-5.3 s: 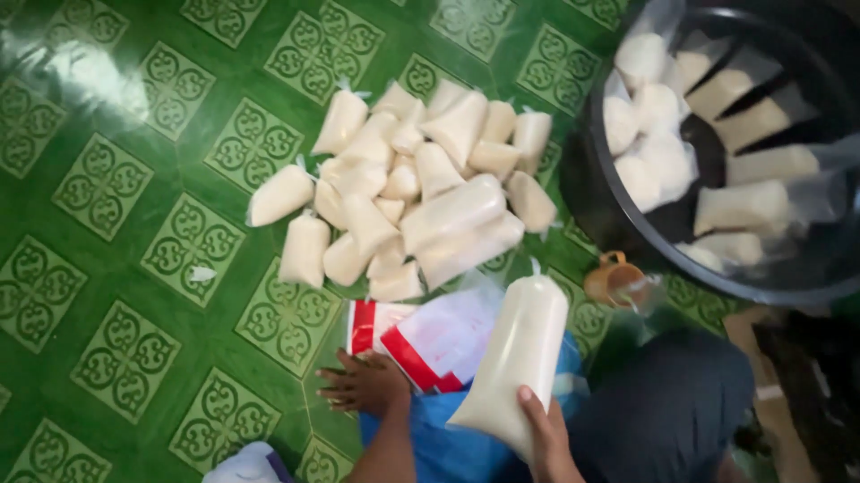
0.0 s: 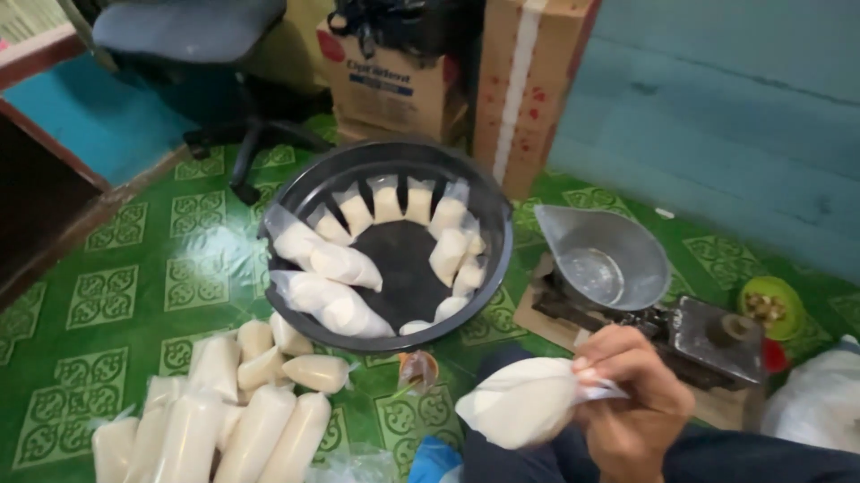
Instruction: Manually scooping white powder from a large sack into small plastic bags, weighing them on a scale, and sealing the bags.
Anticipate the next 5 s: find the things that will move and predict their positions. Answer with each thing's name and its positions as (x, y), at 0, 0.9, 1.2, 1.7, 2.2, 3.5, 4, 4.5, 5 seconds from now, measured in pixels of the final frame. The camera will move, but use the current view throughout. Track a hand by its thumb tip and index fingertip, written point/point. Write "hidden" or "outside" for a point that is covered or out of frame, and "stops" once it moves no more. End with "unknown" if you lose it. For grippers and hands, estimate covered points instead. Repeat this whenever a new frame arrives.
open plastic bag of white powder: (521, 402) outside outside outside outside (641, 440) (641, 445) outside outside
right hand: (574, 390)/(590, 380) (646, 462)/(658, 466) outside outside outside (649, 421)/(667, 392) (638, 411)/(662, 414) (687, 480)/(729, 473) outside

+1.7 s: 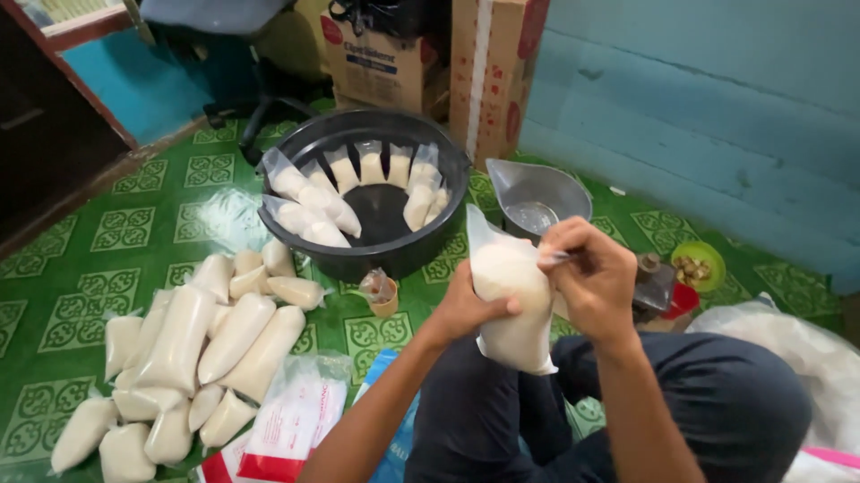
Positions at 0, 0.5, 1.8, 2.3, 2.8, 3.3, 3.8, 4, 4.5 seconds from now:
open plastic bag of white powder: (513, 302) (493, 273) (489, 252) (492, 260) (509, 284) (505, 274) (475, 238) (481, 259) (505, 288)
left hand: (537, 314)/(525, 255) (533, 283)/(498, 241) (514, 271)/(497, 239) (527, 287)/(502, 237) (538, 305)/(523, 267) (526, 292)/(518, 264) (497, 251)/(475, 223) (500, 254)/(478, 226) (507, 302)/(454, 253)
right hand: (533, 255)/(546, 261) (540, 245)/(543, 238) (489, 229)/(509, 214) (491, 234)/(508, 236) (501, 256)/(531, 251) (512, 247)/(551, 246) (517, 276)/(519, 256) (460, 334)/(502, 285) (464, 319)/(491, 255)

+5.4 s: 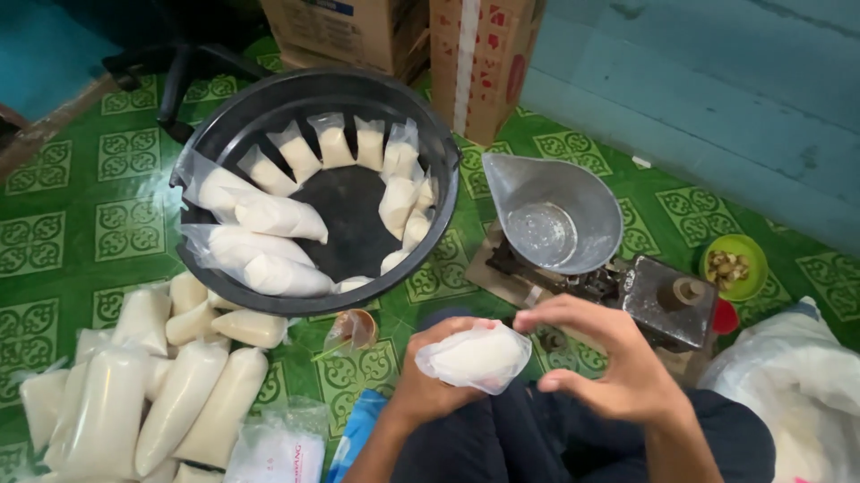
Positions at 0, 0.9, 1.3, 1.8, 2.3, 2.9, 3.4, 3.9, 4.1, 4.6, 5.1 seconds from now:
open plastic bag of white powder: (474, 357) (477, 376) (502, 403) (543, 446) (510, 392) (493, 363) (489, 339) (474, 330) (474, 332) (474, 337) (482, 338)
left hand: (494, 389)/(491, 327) (520, 388)/(510, 342) (547, 417)/(531, 372) outside/(566, 407) (536, 442)/(530, 362) (483, 349)/(483, 333) (476, 321)/(472, 313) (463, 302)/(455, 296) (463, 296)/(462, 290) (484, 352)/(470, 297) (452, 314)/(446, 311)
right hand: (532, 386)/(520, 322) (473, 340)/(510, 349) (502, 358)/(532, 363) (550, 371)/(608, 381) (521, 345)/(569, 357) (477, 330)/(525, 341) (537, 340)/(527, 289) (526, 289)/(523, 290) (531, 286)/(524, 293) (532, 299)/(526, 306) (542, 298)/(535, 304)

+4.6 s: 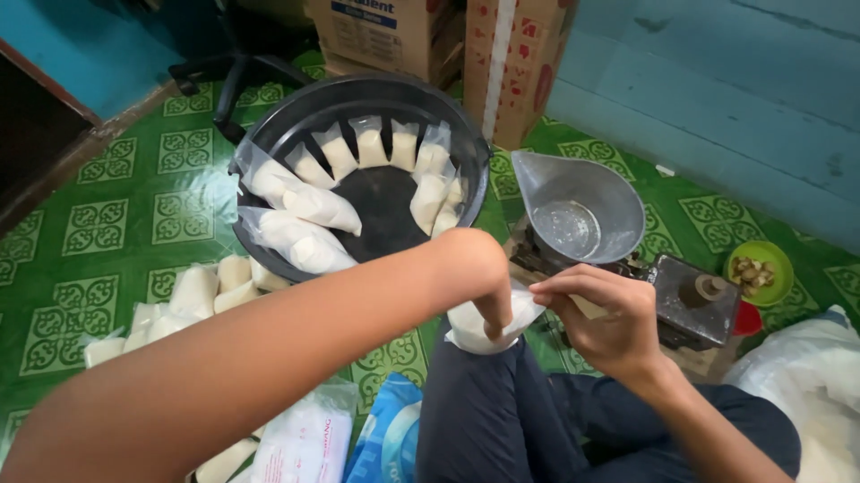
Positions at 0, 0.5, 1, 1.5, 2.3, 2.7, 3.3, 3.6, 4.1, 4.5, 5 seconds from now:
open plastic bag of white powder: (484, 323) (492, 325) (492, 333) (487, 338) (508, 339) (498, 346) (491, 347) (491, 348) (494, 350) stops
left hand: (493, 338)/(482, 290) (464, 304)/(458, 303) (474, 312)/(466, 314) (458, 300)/(466, 315) (485, 321)/(486, 301) (489, 325)/(472, 317) (486, 328)/(462, 320) (488, 333)/(463, 319) (487, 333)/(467, 325) (484, 323)/(463, 327) (470, 332)/(461, 338)
right hand: (540, 286)/(534, 292) (550, 285)/(543, 289) (530, 340)/(519, 258) (510, 316)/(519, 326) (526, 328)/(533, 324) (500, 331)/(539, 330) (498, 339)/(533, 331) (505, 333)/(533, 332) (502, 335)/(543, 335) (510, 334)/(541, 338) (508, 336)/(542, 344)

